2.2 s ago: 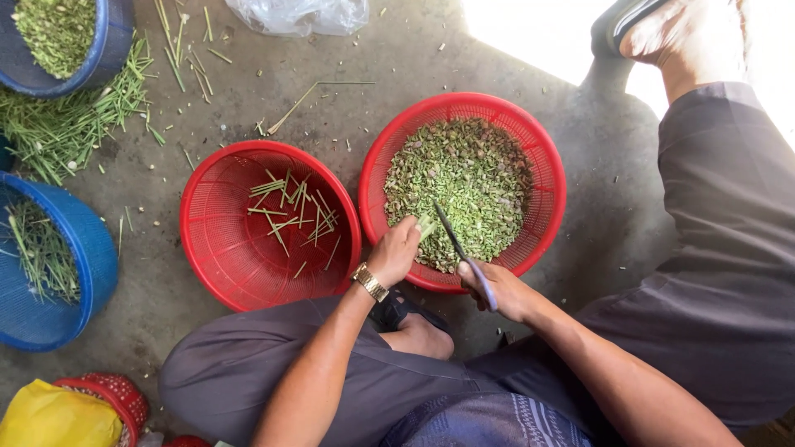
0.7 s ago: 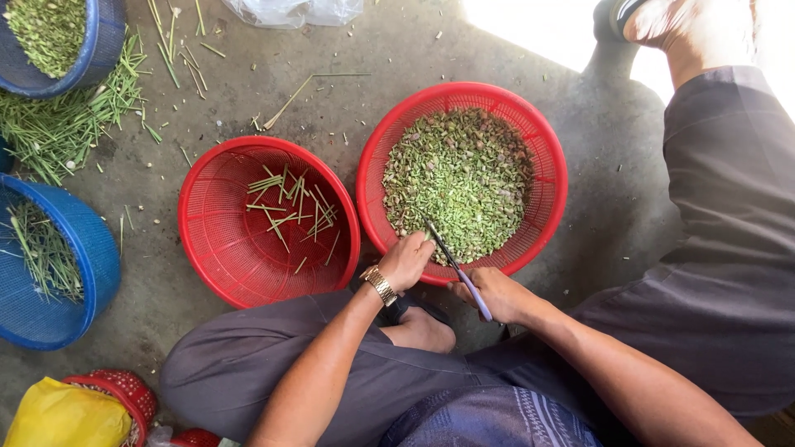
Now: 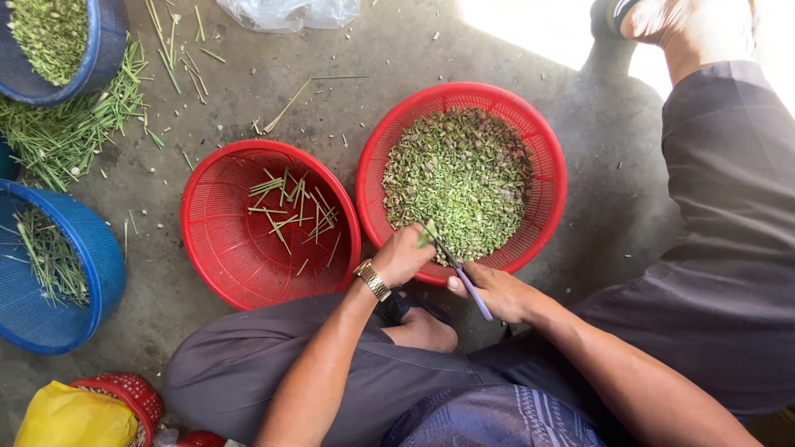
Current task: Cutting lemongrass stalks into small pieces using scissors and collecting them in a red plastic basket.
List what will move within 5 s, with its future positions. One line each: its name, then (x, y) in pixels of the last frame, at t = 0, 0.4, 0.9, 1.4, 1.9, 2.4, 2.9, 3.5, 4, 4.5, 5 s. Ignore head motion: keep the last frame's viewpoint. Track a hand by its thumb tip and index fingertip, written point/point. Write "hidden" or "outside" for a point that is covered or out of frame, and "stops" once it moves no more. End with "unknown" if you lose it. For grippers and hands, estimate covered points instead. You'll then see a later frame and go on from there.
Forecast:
purple-handled scissors: (458, 269) (457, 273) (457, 273) (457, 275) (474, 231) (499, 217) (467, 257) (459, 264) (458, 268) (486, 221) (494, 216)
small bunch of lemongrass stalks: (426, 236) (424, 245) (430, 245) (423, 243) (449, 259) (460, 255) (425, 212) (427, 232) (429, 238) (451, 241) (458, 256)
left hand: (432, 249)/(426, 251) (429, 255)/(423, 262) (438, 263)/(435, 264) (432, 262)/(423, 261) (454, 290)/(450, 229) (456, 261)/(457, 254) (421, 219)/(423, 235) (425, 236)/(423, 252) (436, 240)/(432, 260) (443, 240)/(448, 243) (456, 259)/(464, 241)
right hand: (448, 284)/(466, 291) (455, 295)/(478, 307) (441, 288)/(466, 292) (455, 296)/(477, 306) (448, 274)/(456, 260) (467, 245)/(477, 248) (459, 269)/(469, 277) (459, 289)/(474, 299) (443, 291)/(468, 298) (457, 251)/(466, 253) (461, 256)/(468, 252)

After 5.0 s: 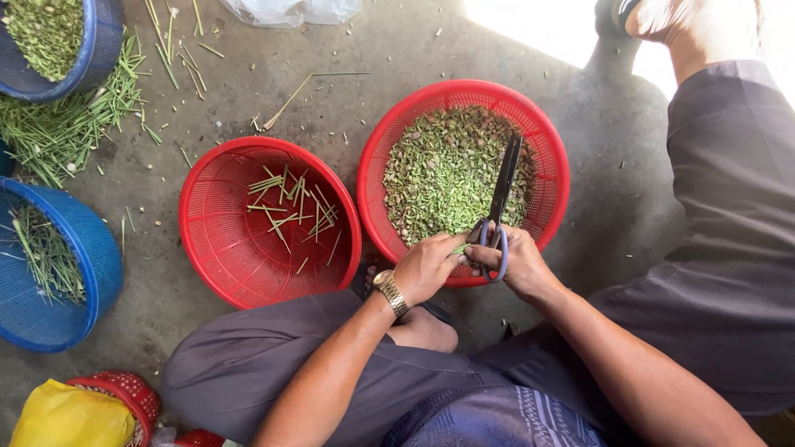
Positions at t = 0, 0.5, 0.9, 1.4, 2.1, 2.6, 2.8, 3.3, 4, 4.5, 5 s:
purple-handled scissors: (498, 214) (500, 209) (461, 249) (463, 251) (458, 255) (460, 253) stops
small bunch of lemongrass stalks: (461, 253) (451, 246) (418, 201) (433, 218) (424, 211) (430, 221) (426, 212) (439, 223) (434, 220) (436, 222) (426, 212)
left hand: (459, 257)/(467, 239) (457, 252)/(457, 245) (416, 206)/(413, 203) (433, 223)/(433, 217) (426, 213)/(425, 210) (427, 224)/(427, 216) (422, 217)/(422, 209) (434, 226)/(437, 217) (432, 222)/(431, 218) (436, 224)/(433, 219) (423, 215)/(422, 209)
right hand: (464, 253)/(471, 250) (464, 247)/(470, 239) (458, 261)/(462, 273) (451, 272)/(467, 290) (454, 263)/(466, 283) (456, 277)/(472, 294) (453, 268)/(466, 285) (452, 269)/(472, 296) (451, 271)/(473, 293) (454, 265)/(468, 285) (459, 256)/(468, 285)

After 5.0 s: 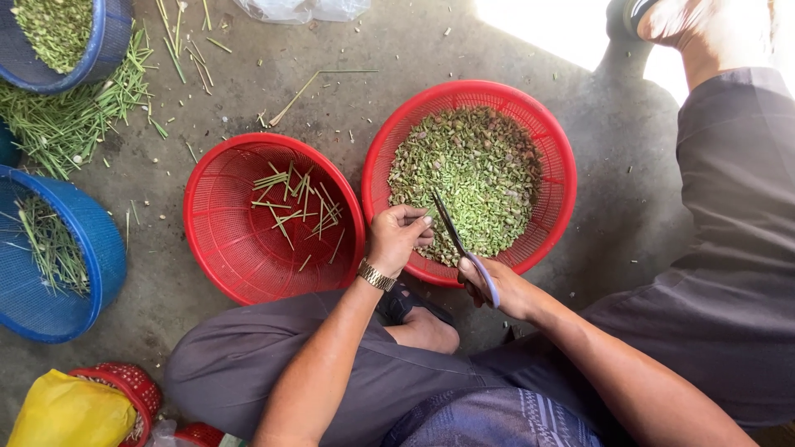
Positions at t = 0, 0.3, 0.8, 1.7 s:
left hand: (427, 220)/(426, 214) (440, 231)/(436, 225) (426, 222)/(426, 215) (432, 227)/(429, 222)

